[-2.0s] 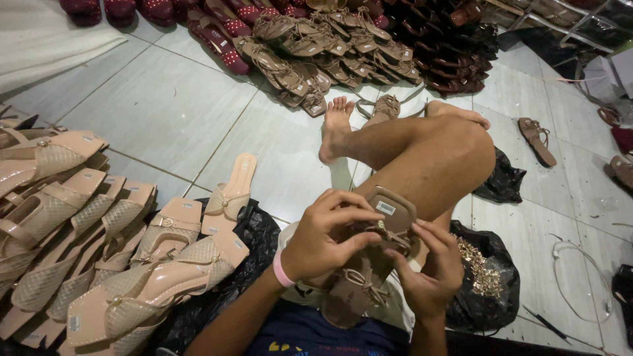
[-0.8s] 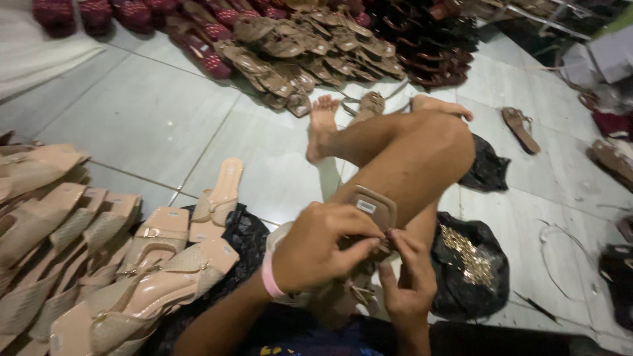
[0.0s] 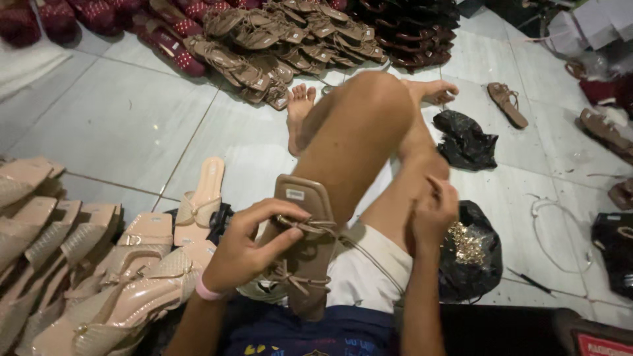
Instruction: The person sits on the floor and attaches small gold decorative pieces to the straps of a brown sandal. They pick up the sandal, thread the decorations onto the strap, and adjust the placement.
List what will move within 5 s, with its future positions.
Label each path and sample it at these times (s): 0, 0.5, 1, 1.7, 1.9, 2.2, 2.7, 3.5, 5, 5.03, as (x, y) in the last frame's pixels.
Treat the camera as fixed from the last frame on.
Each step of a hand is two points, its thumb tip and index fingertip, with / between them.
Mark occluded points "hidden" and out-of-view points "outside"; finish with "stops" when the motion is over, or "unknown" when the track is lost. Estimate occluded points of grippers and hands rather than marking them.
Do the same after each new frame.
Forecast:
brown sandal with bow straps: (300, 247) (276, 255) (290, 252) (323, 249) (327, 250) (328, 250) (330, 251) stops
left hand: (298, 234)/(302, 217) (274, 251)/(272, 234) (294, 244)/(292, 227) (339, 242)/(338, 232) (342, 248)/(343, 232) (345, 245)/(340, 227) (348, 243)/(345, 230) (350, 239)/(350, 228) stops
right hand: (427, 185)/(427, 169) (316, 204)/(322, 186) (321, 198)/(322, 195) (372, 217)/(375, 213) (364, 222)/(365, 218) (365, 225)/(366, 222) (362, 228)/(367, 221) (363, 234)/(366, 225) (460, 220)/(464, 220) (462, 221)/(466, 219)

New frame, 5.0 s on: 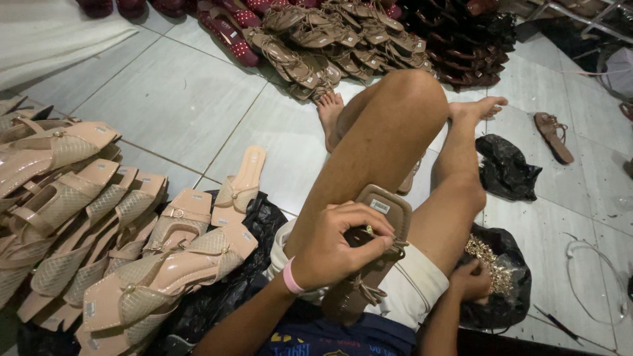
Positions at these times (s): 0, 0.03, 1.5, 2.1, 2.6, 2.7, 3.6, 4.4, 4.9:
small gold cord tip: hidden hidden (408, 245) (408, 247) (406, 249) (406, 250) (397, 237) stops
left hand: (388, 243)/(387, 237) (388, 243)/(387, 237) (394, 252)/(395, 243) (396, 252)/(396, 243) (395, 257)/(395, 247) (396, 257)/(395, 246) (392, 247)/(391, 233) (391, 247)/(388, 238) (391, 247)/(389, 238)
right hand: (485, 246)/(488, 246) (487, 247)/(491, 246) (413, 247)/(416, 240) (410, 247)/(412, 243) (408, 247)/(408, 242) (410, 250)/(409, 242) (402, 234)/(405, 230) (404, 236)/(402, 233) (402, 239)/(402, 234)

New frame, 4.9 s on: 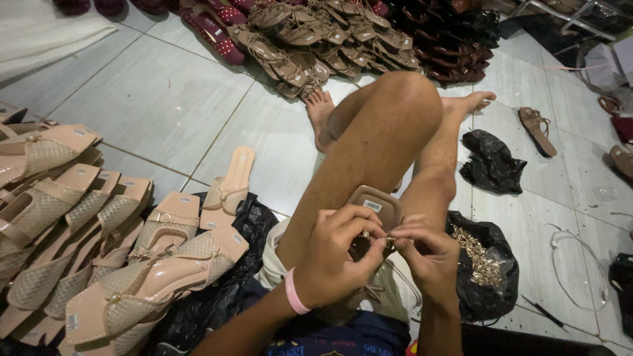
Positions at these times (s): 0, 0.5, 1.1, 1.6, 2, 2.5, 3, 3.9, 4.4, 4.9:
small gold cord tip: (391, 238) (389, 240) (393, 235) (391, 239) (390, 240) (392, 235) (397, 228) (401, 228) stops
left hand: (383, 246)/(380, 237) (380, 244)/(377, 236) (379, 252)/(379, 235) (381, 248)/(379, 237) (382, 248)/(379, 236) (381, 253)/(377, 232) (365, 245)/(368, 223) (364, 241)/(369, 222) (377, 255)/(373, 227) (395, 243)/(392, 228)
right hand: (393, 237)/(393, 232) (388, 241)/(394, 234) (397, 235)/(395, 230) (393, 241)/(396, 234) (393, 243)/(394, 235) (399, 239)/(394, 225) (398, 235)/(394, 222) (409, 230)/(401, 222) (410, 231)/(403, 222) (409, 236)/(407, 225)

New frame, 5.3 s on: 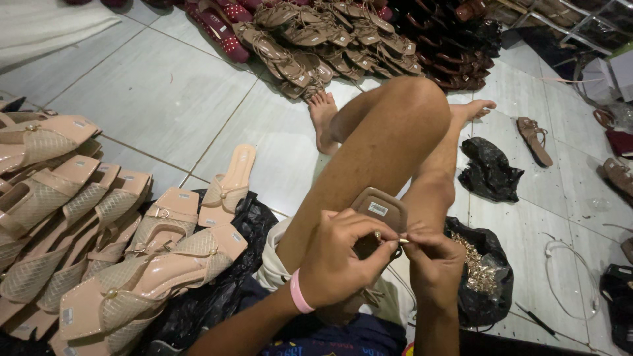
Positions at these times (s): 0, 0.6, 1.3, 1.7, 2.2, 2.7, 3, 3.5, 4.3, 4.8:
brown sandal with bow straps: (361, 257) (360, 256) (359, 256) (358, 256) (358, 255) (358, 256) (357, 256) (353, 254) (360, 244) (348, 239)
small gold cord tip: (404, 240) (401, 236) (401, 239) (398, 236) (399, 237) (397, 236) (394, 235) (389, 231) (399, 223) (383, 217)
left hand: (395, 246)/(391, 241) (392, 251)/(389, 228) (381, 248)/(387, 239) (388, 244)/(386, 235) (387, 248)/(387, 235) (387, 245)/(386, 235) (382, 242)/(382, 233) (351, 239)/(357, 211) (370, 288)/(362, 242) (360, 281)/(356, 251)
right hand: (404, 244)/(408, 236) (408, 237)/(409, 224) (404, 241)/(406, 235) (404, 238)/(402, 232) (407, 238)/(406, 232) (400, 237)/(400, 230) (397, 238)/(397, 231) (387, 251)/(383, 242) (356, 265)/(361, 245) (355, 277)/(371, 247)

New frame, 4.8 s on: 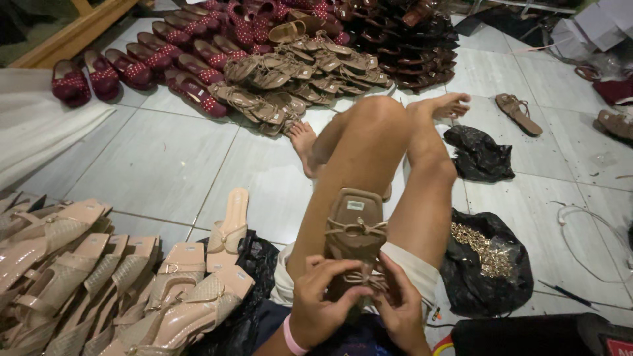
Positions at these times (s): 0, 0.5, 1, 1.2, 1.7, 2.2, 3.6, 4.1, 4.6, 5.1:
brown sandal with bow straps: (353, 254) (349, 250) (349, 256) (349, 257) (348, 260) (348, 261) (353, 260) (344, 263) (338, 264) (349, 261)
small gold cord tip: (382, 224) (378, 218) (377, 224) (377, 225) (376, 228) (376, 228) (380, 229) (376, 234) (372, 236) (378, 228)
left hand: (369, 292)/(357, 263) (364, 285)/(355, 262) (362, 287)/(355, 268) (361, 288)/(355, 270) (359, 288)/(353, 270) (347, 279)/(349, 268) (360, 293)/(352, 273) (355, 306)/(358, 293) (352, 308)/(349, 283) (347, 293)/(352, 272)
right hand: (373, 291)/(382, 256) (376, 276)/(374, 262) (368, 277)/(366, 274) (368, 277)/(366, 275) (365, 278)/(364, 276) (364, 288)/(364, 283) (372, 282)/(366, 278) unknown

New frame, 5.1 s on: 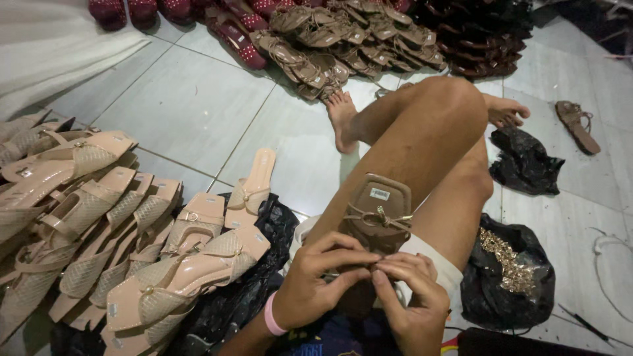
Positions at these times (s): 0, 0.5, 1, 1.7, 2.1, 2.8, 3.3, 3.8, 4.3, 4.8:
brown sandal with bow straps: (369, 244) (371, 242) (372, 243) (372, 243) (373, 245) (374, 245) (372, 245) (374, 245) (355, 243) (349, 246)
small gold cord tip: (407, 218) (407, 215) (408, 216) (406, 216) (407, 217) (409, 217) (408, 216) (409, 218) (389, 217) (379, 219)
left hand: (363, 276)/(374, 256) (366, 272)/(373, 257) (358, 277)/(371, 267) (366, 281)/(371, 268) (364, 276)/(370, 267) (354, 288)/(363, 279) (349, 295)/(359, 284) (356, 293)/(362, 280) (345, 305)/(351, 294) (336, 317)/(349, 301)
right hand: (377, 275)/(379, 268) (378, 270)/(379, 262) (378, 267)/(381, 262) (368, 277)/(376, 274) (372, 276)/(378, 273) (369, 293)/(371, 285) (376, 293)/(372, 285) (370, 291)/(373, 282) (462, 229)/(471, 215) (485, 241)/(502, 238)

